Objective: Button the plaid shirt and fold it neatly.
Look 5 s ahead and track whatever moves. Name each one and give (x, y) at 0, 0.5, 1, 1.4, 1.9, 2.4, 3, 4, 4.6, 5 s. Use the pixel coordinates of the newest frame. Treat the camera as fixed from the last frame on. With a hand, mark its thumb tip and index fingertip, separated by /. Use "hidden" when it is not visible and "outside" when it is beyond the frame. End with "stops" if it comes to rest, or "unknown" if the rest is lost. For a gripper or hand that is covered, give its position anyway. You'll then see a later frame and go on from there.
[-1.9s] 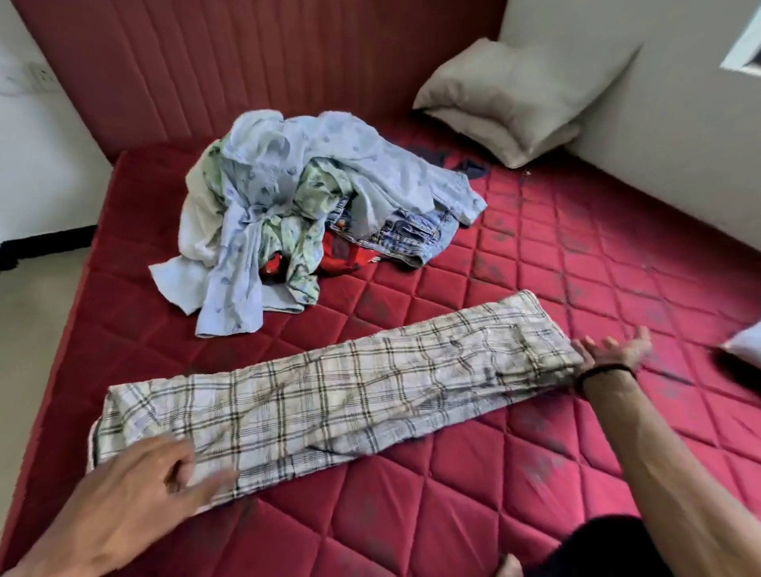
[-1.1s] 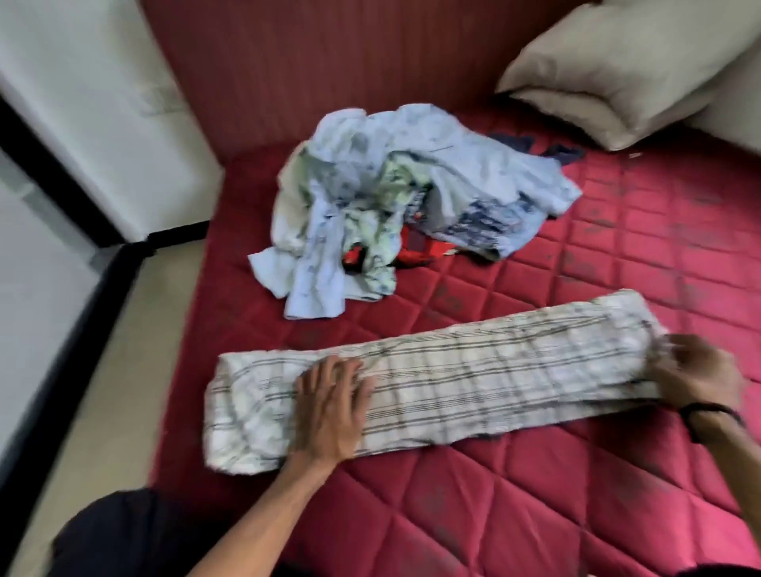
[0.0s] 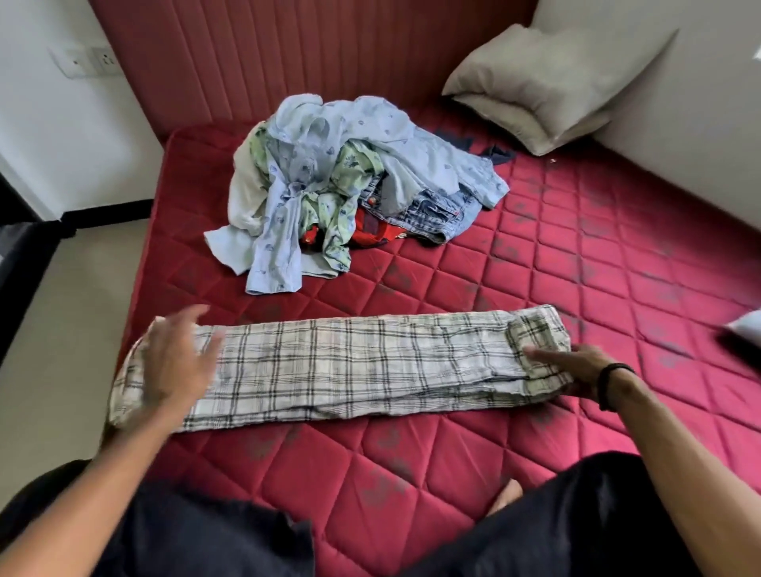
white plaid shirt: (351, 366) (334, 371) (293, 369) (290, 368) (297, 360) (298, 372) (237, 357) (213, 379) (213, 328) (312, 376)
left hand: (222, 334)/(203, 317) (503, 338)/(507, 340) (357, 324)/(398, 328) (376, 371)/(364, 365) (362, 332)/(324, 306) (373, 348)/(359, 325) (181, 310)/(182, 323) (166, 343)/(127, 341) (105, 297)/(212, 304) (272, 362)/(261, 371)
right hand: (526, 362)/(536, 363) (515, 340)/(530, 320) (409, 343)/(414, 310) (393, 368)/(402, 331) (377, 400)/(369, 363) (403, 353)/(426, 365) (221, 375)/(235, 327) (207, 373)/(211, 341) (199, 354)/(198, 341) (308, 412)/(320, 379)

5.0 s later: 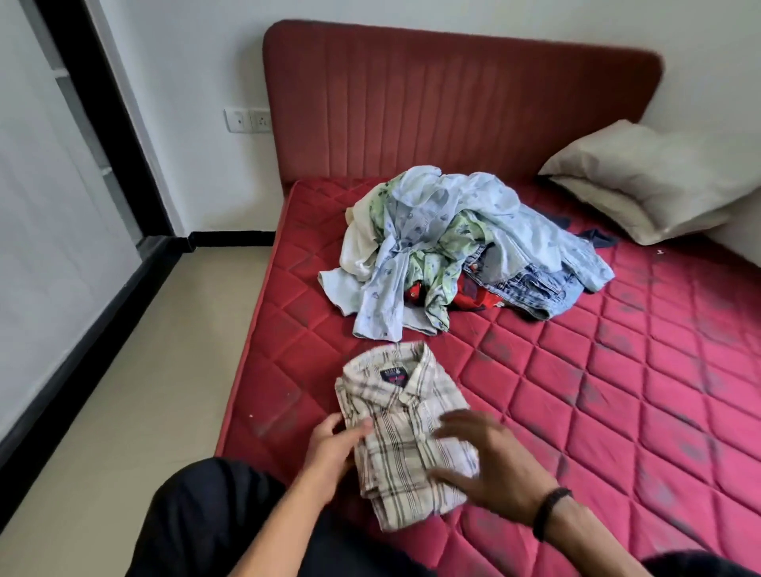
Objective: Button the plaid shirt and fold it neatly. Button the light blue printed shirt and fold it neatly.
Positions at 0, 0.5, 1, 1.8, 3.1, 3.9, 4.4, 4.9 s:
white plaid shirt: (402, 431) (415, 437) (411, 436) (644, 382) (670, 398) stops
light blue printed shirt: (458, 208) (458, 208) (458, 208) (458, 208) (458, 208) (456, 269) (460, 352) (432, 359)
left hand: (389, 412)/(366, 416) (382, 415)/(363, 452) (378, 433)/(372, 477) (616, 337)/(584, 367) (431, 330)/(423, 318) (399, 295)/(392, 321) (376, 274)/(372, 280) (394, 314)/(392, 321)
right hand: (428, 474)/(434, 441) (454, 391)/(456, 400) (436, 389)/(457, 393) (728, 389)/(722, 397) (524, 356)/(529, 368) (434, 344)/(435, 335) (424, 404)/(455, 435) (410, 485)/(416, 515)

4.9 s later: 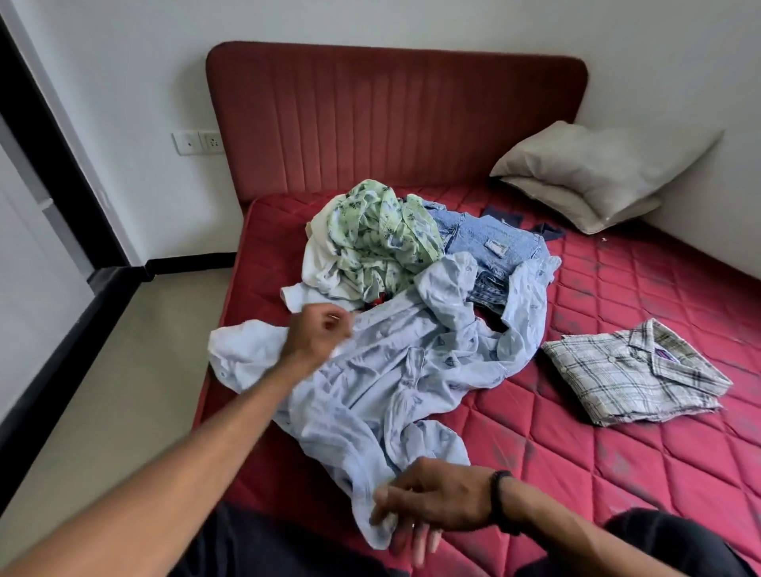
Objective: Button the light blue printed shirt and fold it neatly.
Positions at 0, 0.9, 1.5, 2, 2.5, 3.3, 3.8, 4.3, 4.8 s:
light blue printed shirt: (398, 363) (443, 231) (517, 133) (454, 208) (412, 258) (382, 471) (383, 538) (395, 535) (389, 566)
left hand: (351, 322)/(350, 329) outside outside unknown
right hand: (375, 488)/(385, 518) (547, 17)/outside unknown

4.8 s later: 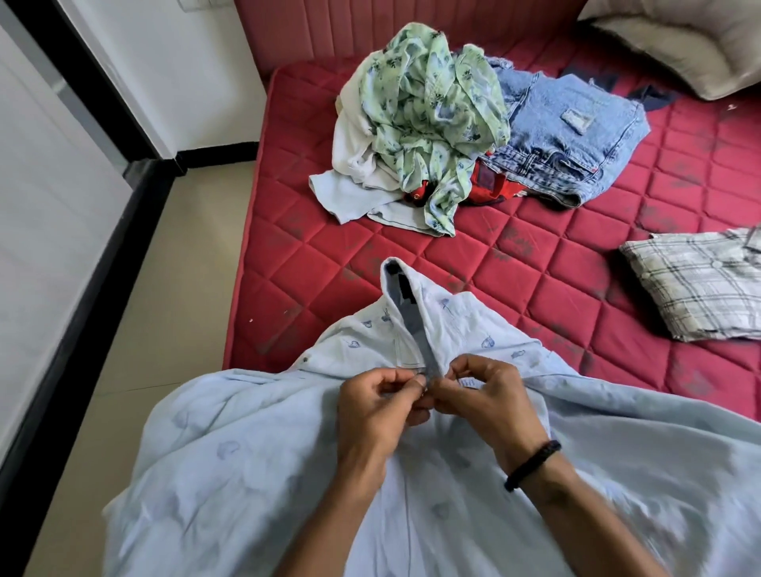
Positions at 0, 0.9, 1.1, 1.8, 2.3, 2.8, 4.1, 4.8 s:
left hand: (419, 380)/(419, 380) (422, 373)/(423, 371) (423, 370)/(422, 370) (407, 363)/(419, 370) (403, 385)/(453, 332) (407, 370)/(421, 345) (413, 369)/(423, 367) (413, 370)/(415, 374)
right hand: (431, 385)/(445, 389) (427, 376)/(440, 373) (428, 369)/(436, 379) (418, 366)/(438, 376) (419, 385)/(420, 370) (422, 366)/(421, 363) (427, 376)/(433, 374) (424, 378)/(429, 379)

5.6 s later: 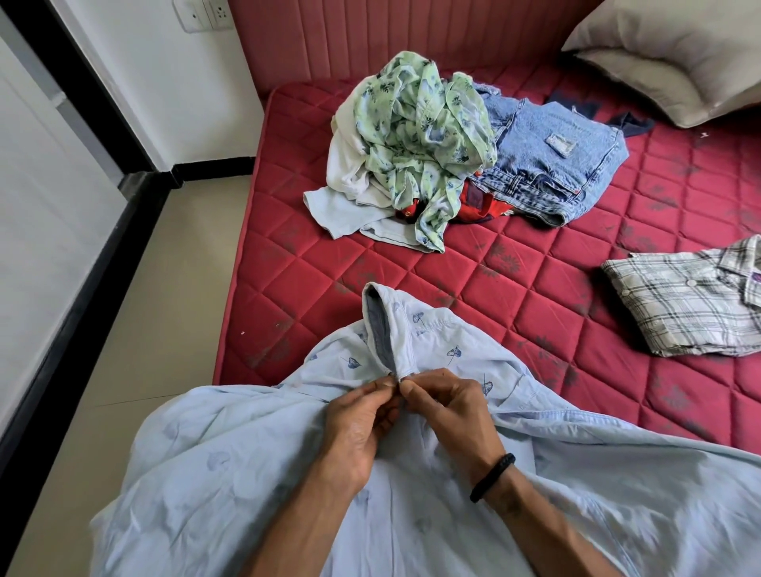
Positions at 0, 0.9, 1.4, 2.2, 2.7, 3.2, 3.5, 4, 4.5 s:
light blue printed shirt: (404, 470) (408, 472) (409, 473) (404, 455) (411, 400) hidden hidden hidden hidden
left hand: (396, 387)/(400, 381) (405, 382)/(411, 381) (400, 370)/(399, 377) (375, 353)/(362, 343) (361, 282)/(354, 284) outside unknown
right hand: (404, 387)/(401, 390) (415, 377)/(412, 386) (418, 370)/(414, 387) (445, 342)/(431, 337) (457, 262)/(472, 267) unknown

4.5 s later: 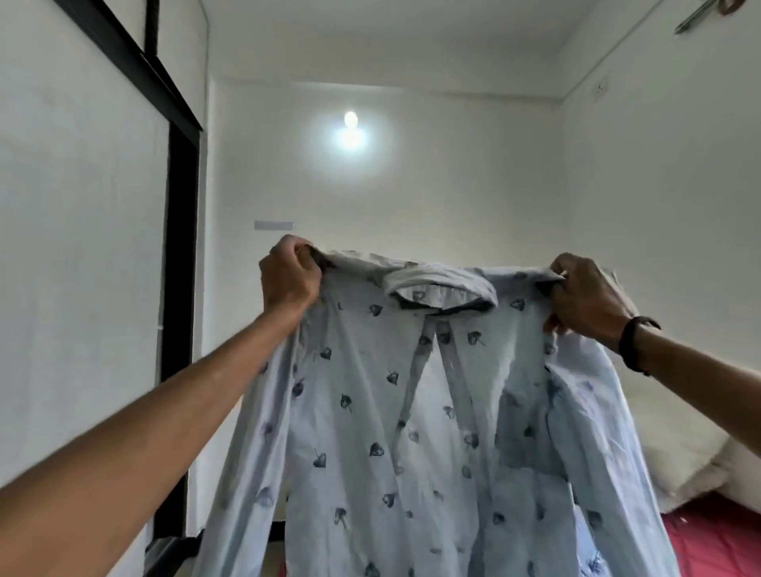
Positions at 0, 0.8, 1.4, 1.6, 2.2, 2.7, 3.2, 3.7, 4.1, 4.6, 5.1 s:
light blue printed shirt: (434, 428) (436, 261) outside outside outside outside outside outside stops
left hand: (304, 253)/(311, 253) (260, 23)/outside (362, 563)/outside outside outside outside outside outside outside outside outside
right hand: (563, 281)/(553, 285) (593, 40)/(609, 28) outside outside outside outside outside outside outside outside outside

